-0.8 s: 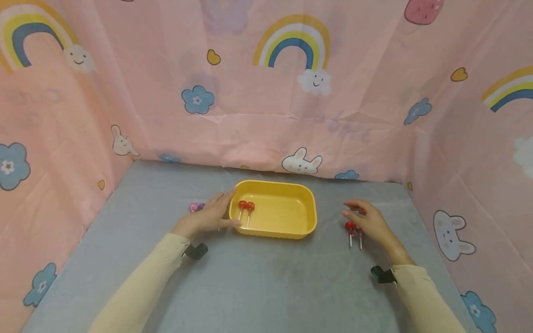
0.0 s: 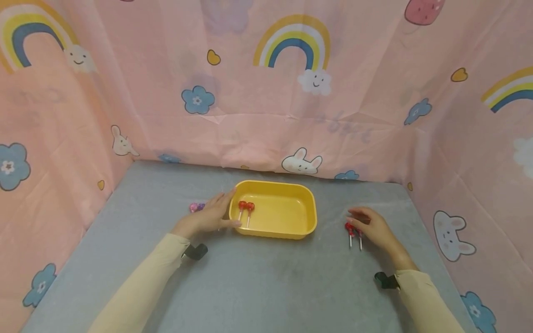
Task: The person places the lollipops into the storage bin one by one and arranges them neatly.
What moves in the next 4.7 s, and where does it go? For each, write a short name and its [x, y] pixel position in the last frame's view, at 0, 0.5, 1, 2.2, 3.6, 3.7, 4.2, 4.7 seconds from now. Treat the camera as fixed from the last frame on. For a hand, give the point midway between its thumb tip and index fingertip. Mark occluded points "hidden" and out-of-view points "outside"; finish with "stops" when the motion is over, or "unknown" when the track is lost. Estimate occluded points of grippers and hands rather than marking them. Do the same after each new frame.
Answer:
red lollipop: [350, 230] [350, 230] [350, 230] [350, 231] [350, 227] [349, 226] [344, 219] [337, 214]
right hand: [355, 213] [356, 217] [355, 221] [354, 224] [354, 221] [354, 220] [348, 213] [342, 208]

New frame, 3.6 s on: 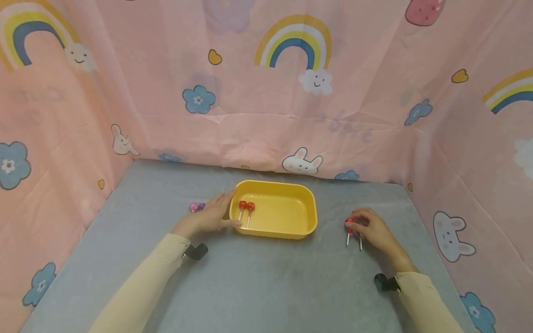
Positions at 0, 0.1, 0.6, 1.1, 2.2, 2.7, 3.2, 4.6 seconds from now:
red lollipop: [350, 228] [349, 226] [344, 219] [337, 214] [320, 207] [312, 204] [303, 206] [286, 206]
right hand: [354, 221] [354, 220] [348, 214] [342, 208] [325, 201] [316, 200] [308, 201] [290, 201]

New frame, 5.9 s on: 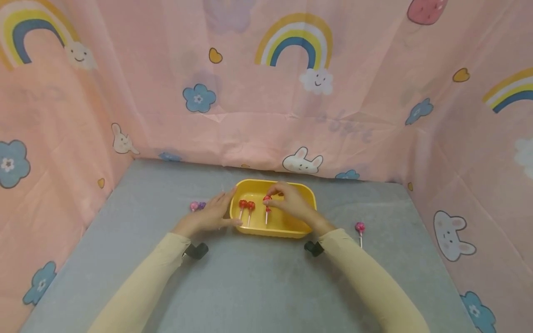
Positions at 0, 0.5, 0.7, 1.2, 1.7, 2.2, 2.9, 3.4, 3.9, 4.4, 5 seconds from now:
red lollipop: [267, 203] [263, 203] [263, 204] [262, 204] [260, 205] stops
right hand: [273, 199] [269, 198] [268, 198] [266, 199] [265, 200] [265, 201] [264, 204] stops

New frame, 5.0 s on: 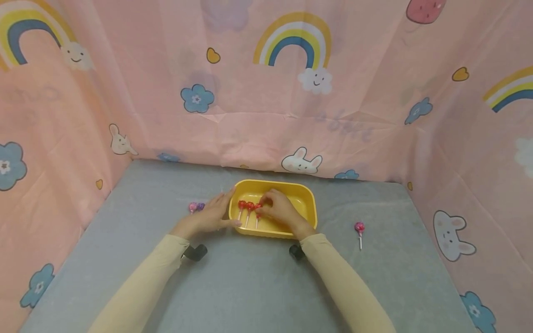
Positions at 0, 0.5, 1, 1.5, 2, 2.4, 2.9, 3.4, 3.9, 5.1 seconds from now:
right hand: [265, 207] [265, 206] [268, 201] [269, 206] [268, 206] [270, 205] [280, 196] [307, 192] [341, 196] [366, 219]

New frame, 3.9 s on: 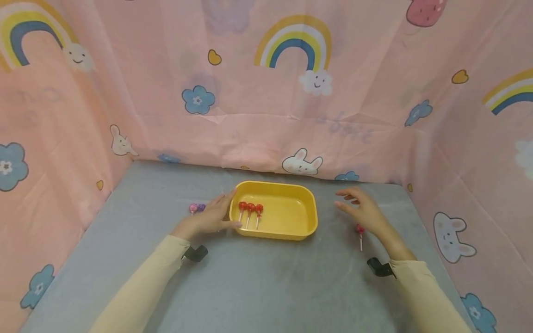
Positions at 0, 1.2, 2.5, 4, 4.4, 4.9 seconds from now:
pink lollipop: [361, 232] [361, 232] [360, 232] [350, 215] [336, 205] [314, 198]
right hand: [341, 197] [366, 220] [366, 227] [357, 208] [341, 199] [320, 193]

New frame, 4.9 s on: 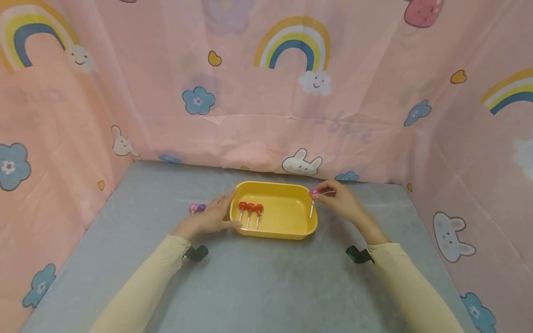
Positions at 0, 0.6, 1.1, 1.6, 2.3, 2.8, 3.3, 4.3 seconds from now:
pink lollipop: [314, 198] [297, 196] [286, 195] [276, 199] [271, 203] [270, 207] [268, 211] [267, 213]
right hand: [320, 192] [304, 192] [292, 191] [283, 195] [277, 201] [276, 204] [275, 207] [275, 209]

